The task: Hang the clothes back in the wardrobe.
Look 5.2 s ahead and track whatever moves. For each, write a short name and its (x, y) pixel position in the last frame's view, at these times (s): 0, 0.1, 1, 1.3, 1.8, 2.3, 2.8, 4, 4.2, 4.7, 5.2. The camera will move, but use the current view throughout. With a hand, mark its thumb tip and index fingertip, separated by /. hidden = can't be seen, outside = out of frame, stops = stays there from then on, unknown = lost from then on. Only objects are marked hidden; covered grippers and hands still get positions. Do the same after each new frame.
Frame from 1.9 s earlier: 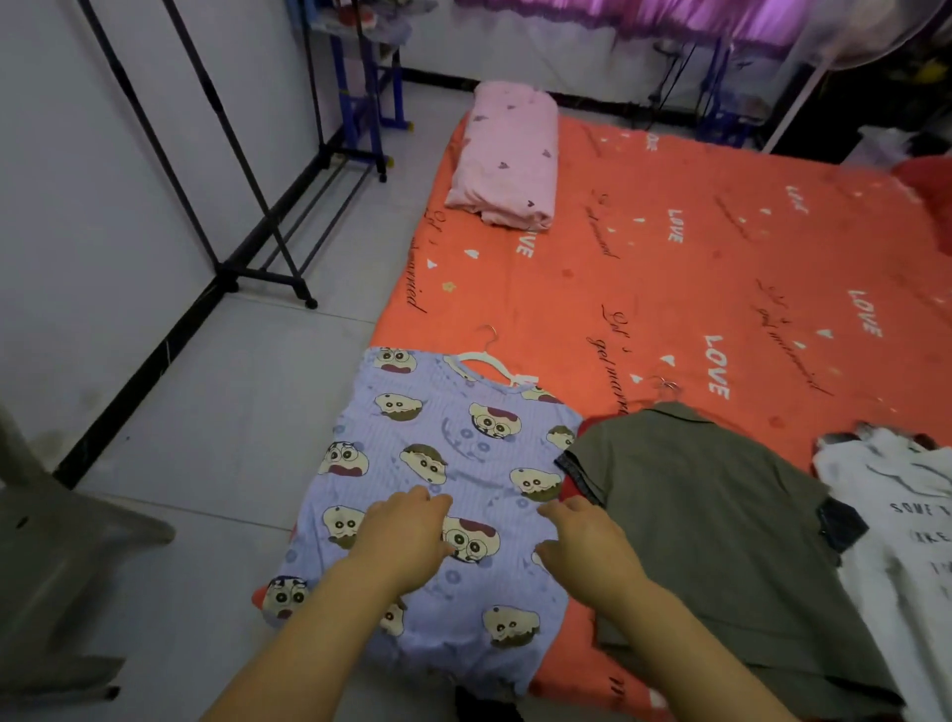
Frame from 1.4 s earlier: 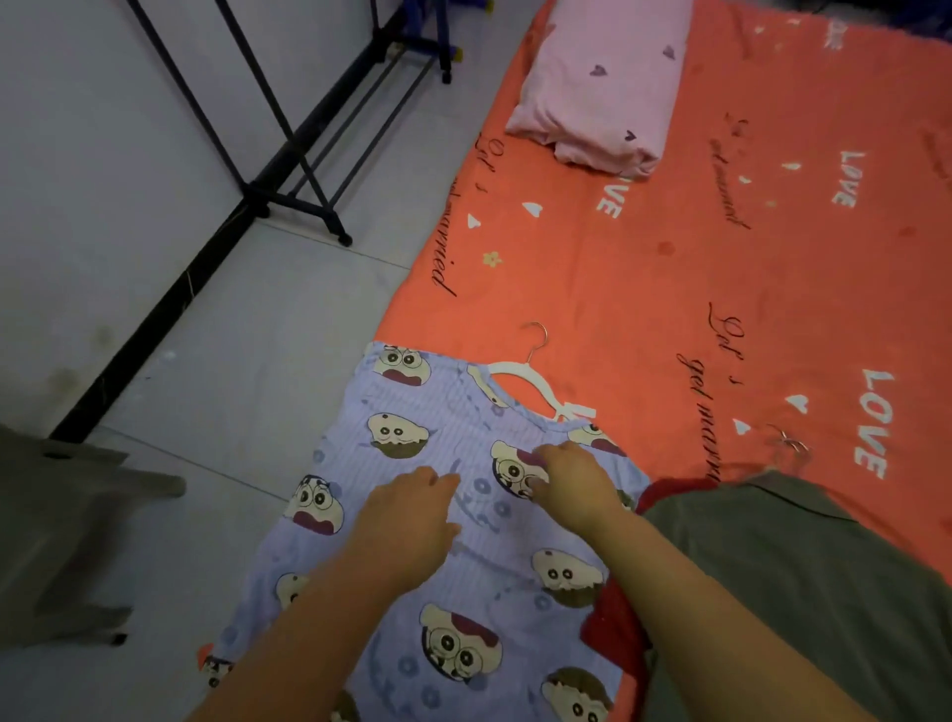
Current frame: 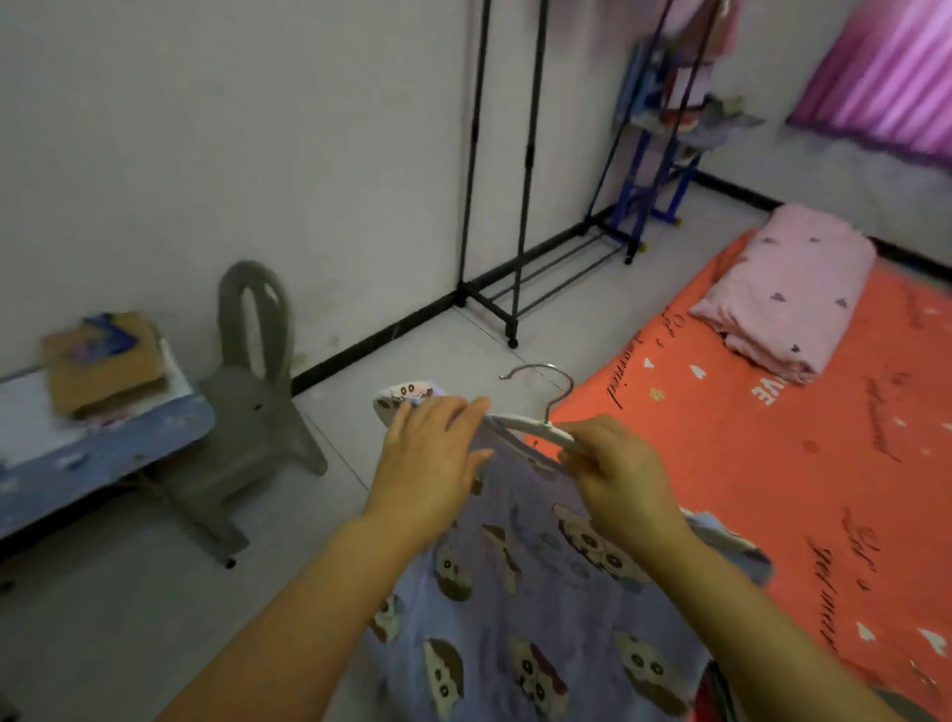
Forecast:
lavender cartoon-print nightdress on hanger: (543, 610) (485, 650) hidden hidden hidden hidden hidden hidden hidden hidden hidden
left hand: (491, 437)/(487, 382) (382, 440)/(378, 380) unknown
right hand: (566, 455)/(548, 440) (482, 448)/(459, 433) unknown

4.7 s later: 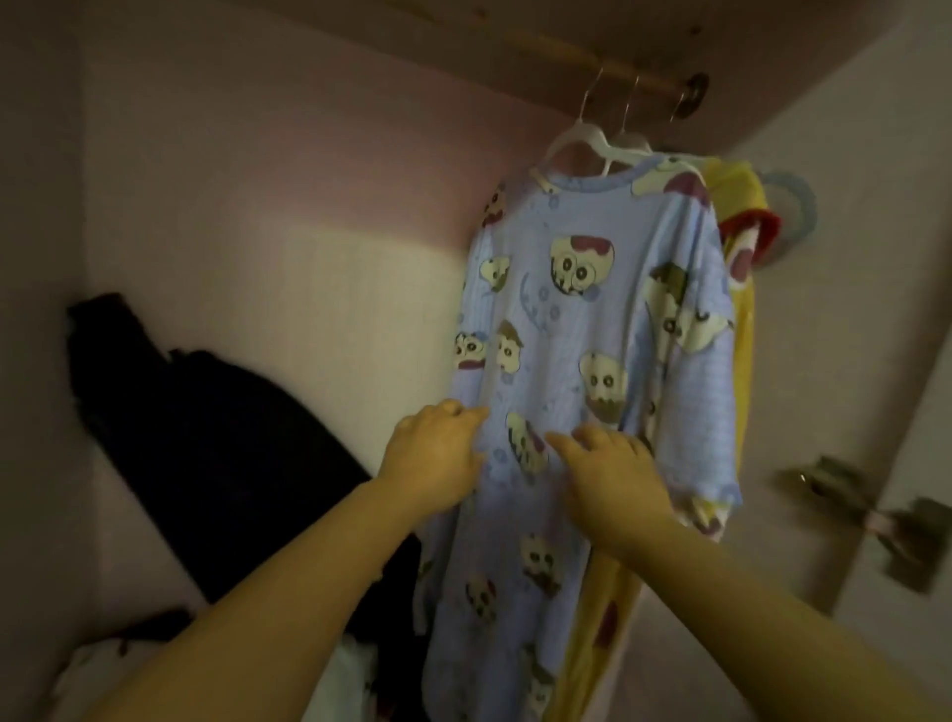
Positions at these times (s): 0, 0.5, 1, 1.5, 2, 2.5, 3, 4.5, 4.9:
left hand: (485, 440)/(490, 399) outside unknown
right hand: (559, 473)/(544, 421) outside unknown

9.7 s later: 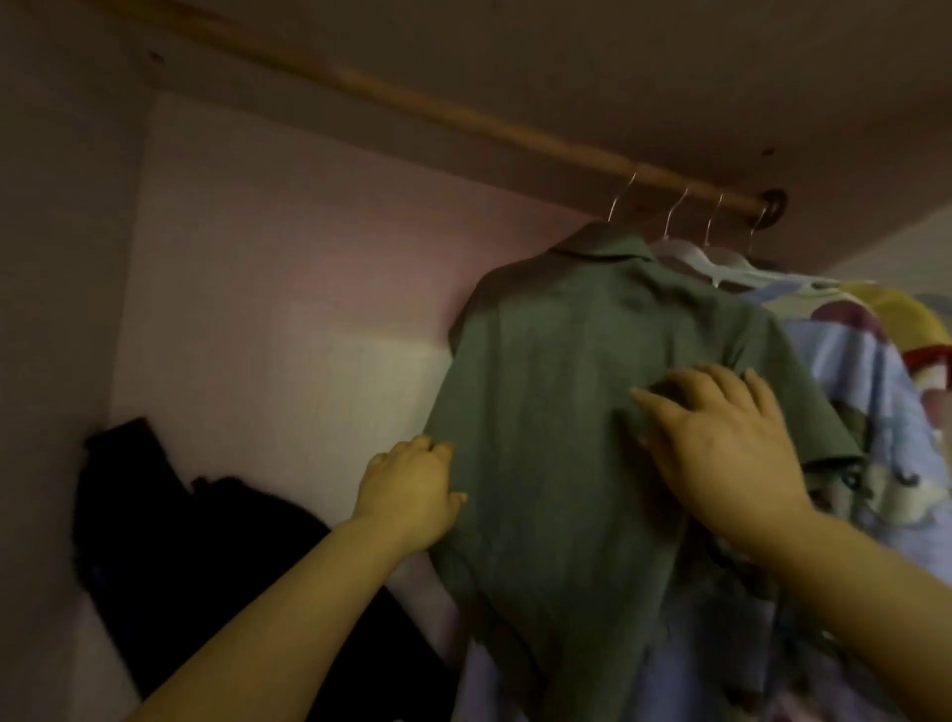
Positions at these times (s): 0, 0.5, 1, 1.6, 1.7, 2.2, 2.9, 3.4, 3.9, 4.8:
left hand: (469, 484)/(451, 442) outside unknown
right hand: (634, 431)/(627, 388) outside unknown

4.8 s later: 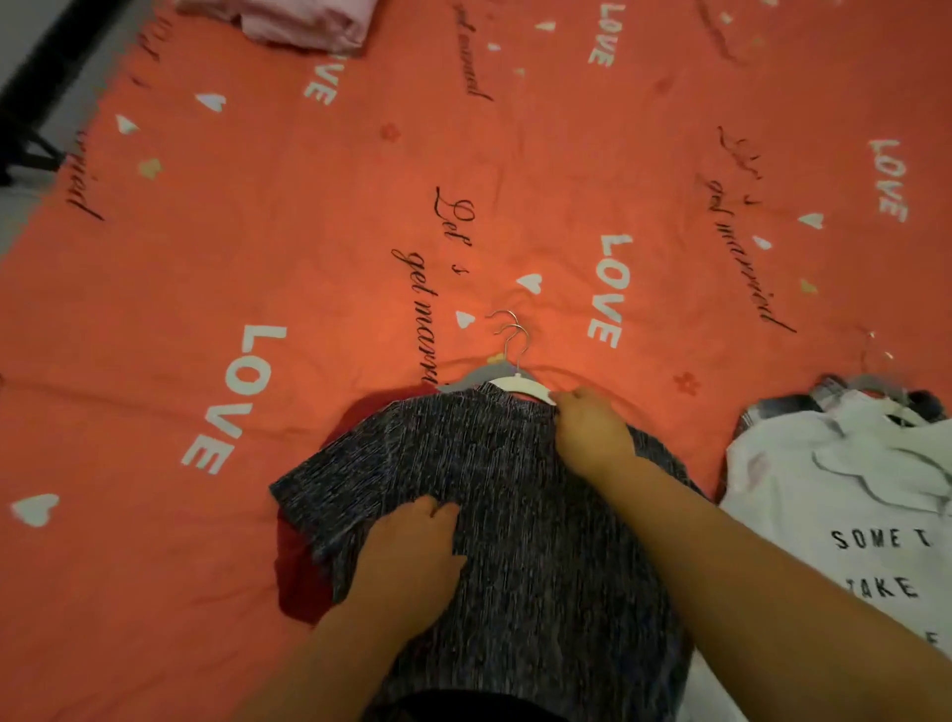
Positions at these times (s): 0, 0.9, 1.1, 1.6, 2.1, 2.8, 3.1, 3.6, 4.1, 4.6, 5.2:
dark gray speckled top on hanger: (506, 551) (483, 620) outside hidden hidden hidden hidden hidden hidden hidden hidden
left hand: (469, 539)/(457, 481) (402, 497)/(362, 394) unknown
right hand: (564, 417)/(555, 394) (504, 432)/(480, 376) unknown

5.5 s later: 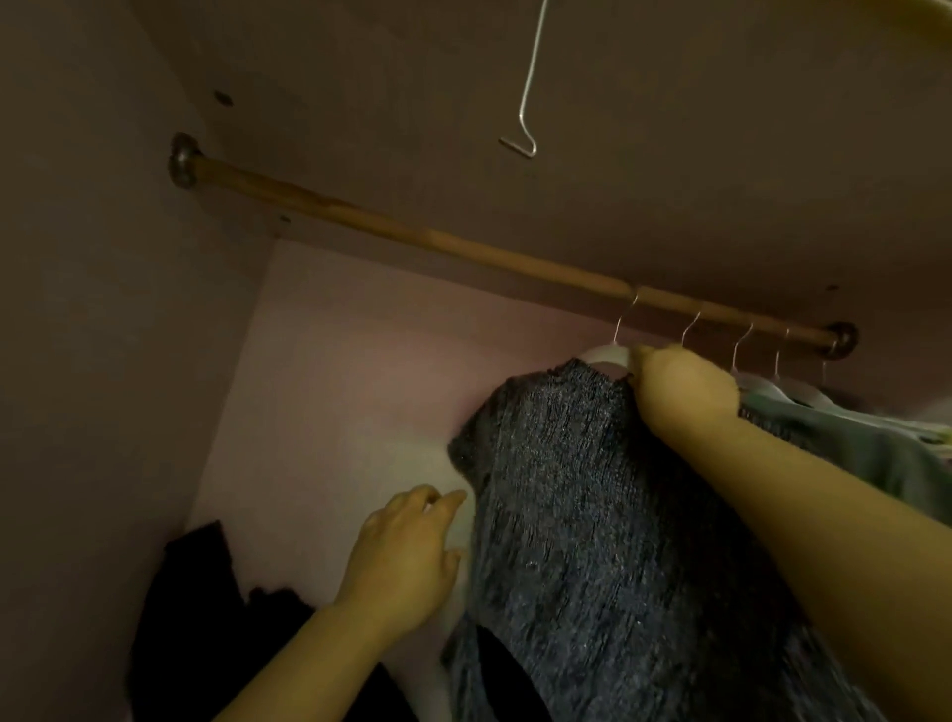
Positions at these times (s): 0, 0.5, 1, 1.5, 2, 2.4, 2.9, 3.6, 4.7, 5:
dark gray speckled top on hanger: (625, 558) (697, 643) (697, 643) (697, 643) hidden hidden hidden hidden hidden hidden
left hand: (466, 528)/(469, 465) (432, 704)/(429, 604) unknown
right hand: (655, 369)/(640, 359) (616, 606)/(593, 523) unknown

